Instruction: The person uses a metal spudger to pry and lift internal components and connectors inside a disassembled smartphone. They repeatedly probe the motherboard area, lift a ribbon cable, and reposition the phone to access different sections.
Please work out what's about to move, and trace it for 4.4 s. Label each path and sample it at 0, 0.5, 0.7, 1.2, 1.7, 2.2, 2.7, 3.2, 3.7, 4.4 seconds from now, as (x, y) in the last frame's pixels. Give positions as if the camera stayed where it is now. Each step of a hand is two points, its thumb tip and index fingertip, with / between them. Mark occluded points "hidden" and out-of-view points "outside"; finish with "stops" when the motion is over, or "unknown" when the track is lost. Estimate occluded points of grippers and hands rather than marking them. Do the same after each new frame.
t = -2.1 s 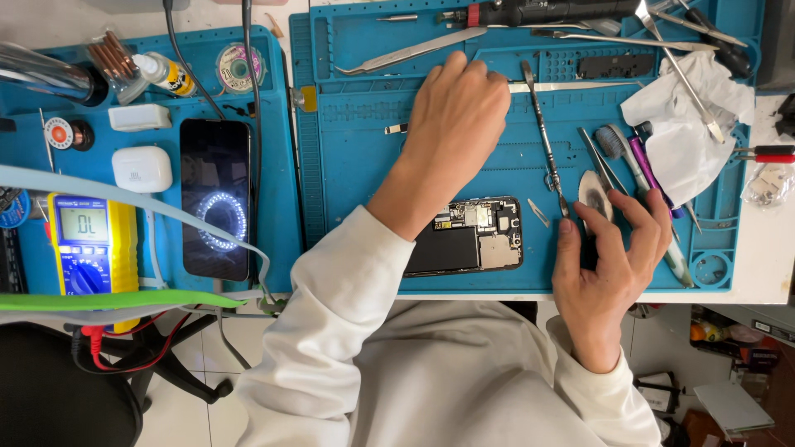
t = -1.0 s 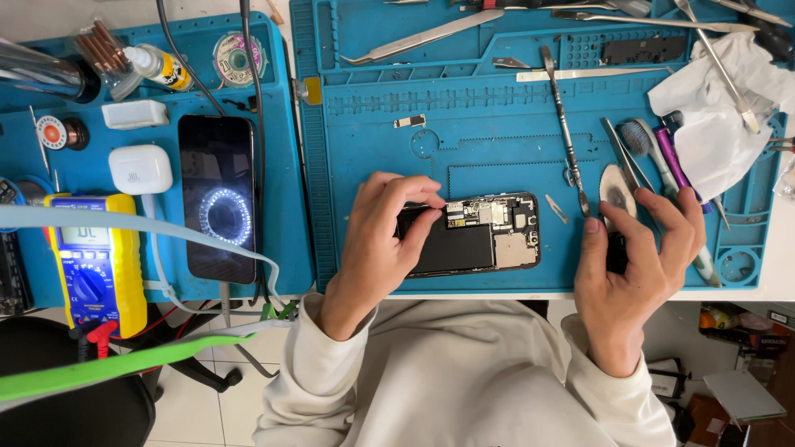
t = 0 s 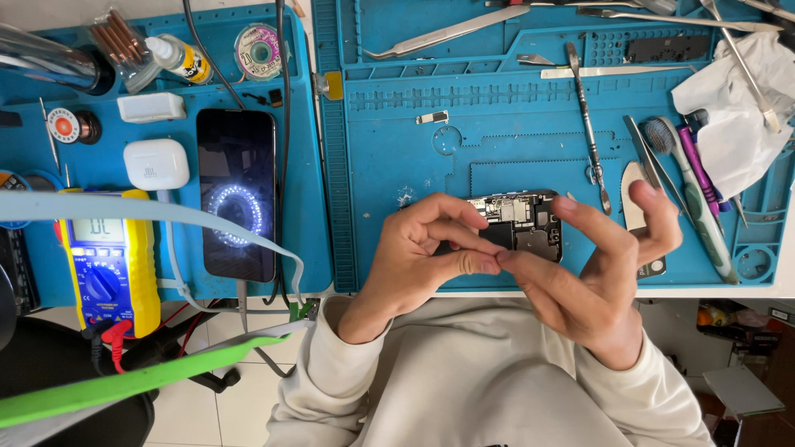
small metal connector bracket: (482, 231) (475, 202) (474, 202) (473, 203) (476, 201) (476, 201) (479, 201) (491, 198) (494, 198) (497, 198)
left hand: (497, 262)/(480, 230) (470, 206)/(477, 196) (463, 223)/(482, 217) (452, 229)/(481, 216) (450, 232)/(480, 213) (452, 230)/(484, 212) (452, 230)/(482, 213) (453, 230)/(489, 204) (457, 231)/(495, 206) (455, 230)/(497, 206)
right hand: (514, 258)/(507, 264) (495, 192)/(509, 195) (495, 195)/(507, 202) (491, 193)/(500, 207) (504, 197)/(504, 199) (503, 202)/(493, 205) (509, 198)/(512, 200) (587, 166)/(592, 173) (618, 177)/(626, 176) (612, 190)/(615, 191)

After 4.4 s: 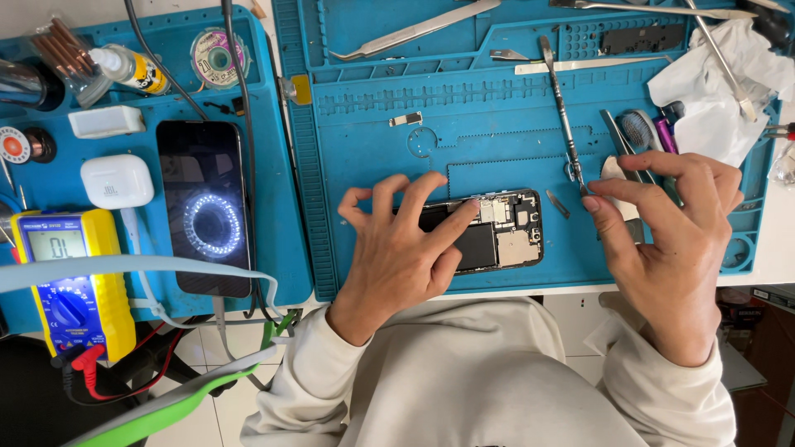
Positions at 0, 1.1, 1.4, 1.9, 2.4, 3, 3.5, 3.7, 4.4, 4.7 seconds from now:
left hand: (435, 235)/(476, 210) (436, 236)/(476, 211) (435, 235)/(470, 211) (441, 238)/(479, 208) (445, 236)/(482, 209) (440, 236)/(481, 209) (434, 235)/(479, 204) (452, 232)/(473, 205) (472, 245)/(470, 210) (489, 266)/(455, 200)
right hand: (591, 189)/(594, 189) (575, 215)/(577, 218) (577, 215)/(577, 218) (575, 215)/(577, 219) (575, 215)/(576, 218) (573, 215)/(575, 218) (572, 215)/(574, 219) (573, 215)/(575, 219) (481, 274)/(483, 211) (495, 247)/(500, 206)

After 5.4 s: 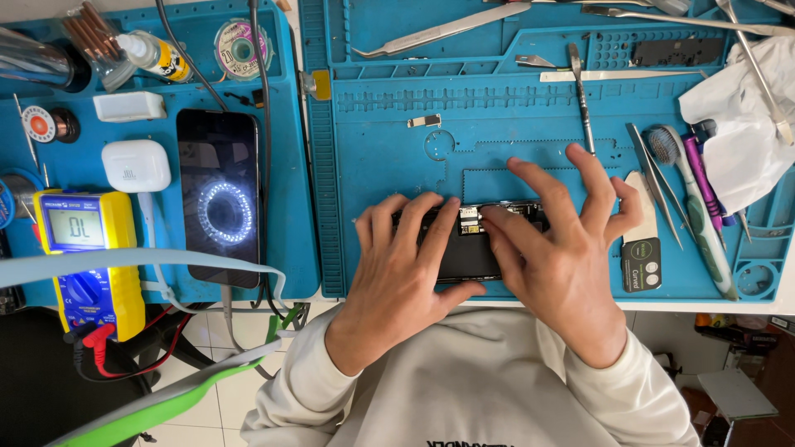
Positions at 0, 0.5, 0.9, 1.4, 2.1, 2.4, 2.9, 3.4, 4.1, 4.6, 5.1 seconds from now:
disassembled smartphone: (475, 241) (476, 253) (556, 335) (575, 363) (572, 358) (576, 349) (561, 370) (561, 368) (555, 366) (546, 346) (554, 315)
left hand: (482, 293)/(453, 205) (479, 287)/(452, 225) (551, 371)/(504, 297) (573, 399)/(523, 331) (592, 423)/(519, 310) (565, 415)/(525, 299) (531, 348)/(471, 368) (530, 343)/(471, 361) (528, 336)/(473, 351) (525, 325)/(492, 348) (534, 321)/(502, 334)
right hand: (498, 213)/(486, 220) (559, 225)/(554, 221) (644, 333)/(651, 336) (671, 352)/(678, 358) (667, 334)/(673, 326) (670, 337)/(674, 336) (657, 337)/(661, 326) (658, 332)/(659, 320) (652, 325)/(650, 310) (638, 293)/(639, 288) (563, 296)/(550, 293)

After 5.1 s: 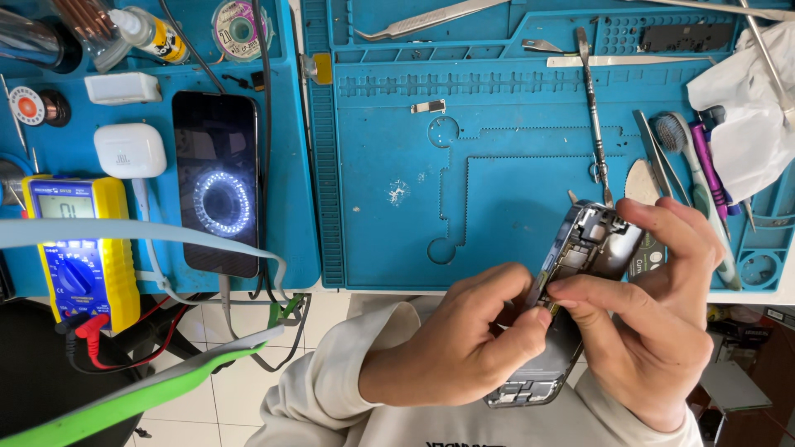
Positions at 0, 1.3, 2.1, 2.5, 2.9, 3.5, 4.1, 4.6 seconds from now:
disassembled smartphone: (562, 304) (562, 304) (559, 284) (557, 285) (556, 287) (550, 284) (538, 289) (543, 335)
left hand: (542, 311)/(509, 324) (549, 325)/(517, 330) (534, 320)/(511, 326) (528, 321)/(507, 328) (531, 323)/(506, 329) (527, 319)/(502, 327) (516, 308)/(491, 318) (522, 338)/(502, 340)
right hand: (571, 285)/(557, 283) (570, 286)/(561, 284) (550, 304)/(605, 223) (549, 301)/(603, 224) (549, 300)/(595, 224) (543, 299)/(586, 223) (529, 290)/(538, 269) (541, 341)/(539, 317)

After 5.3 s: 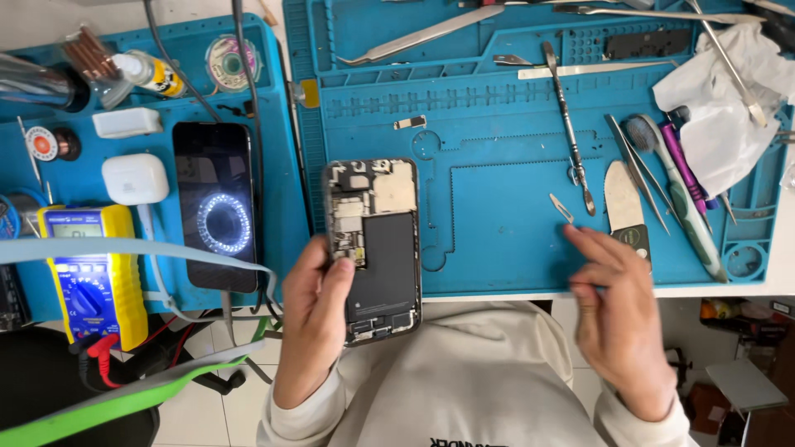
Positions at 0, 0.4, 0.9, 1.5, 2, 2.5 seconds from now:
disassembled smartphone: (374, 251) (391, 273) (430, 264) (473, 258) (472, 250) (469, 246)
double-ended metal spudger: (569, 128) (553, 122) stops
flat pry blade with black handle: (626, 219) (631, 207) (625, 202) stops
small scalpel blade: (562, 207) (571, 186) stops
left hand: (345, 258)/(352, 272) (368, 275)/(359, 297) (403, 266)/(405, 280) (450, 232)/(473, 213) (457, 290)/(465, 206) (470, 281)/(456, 229)
right hand: (585, 279)/(580, 280) (584, 246)/(580, 241) (731, 209)/(718, 208) (588, 224)/(594, 225) (540, 225)/(565, 212) (497, 241)/(525, 206)

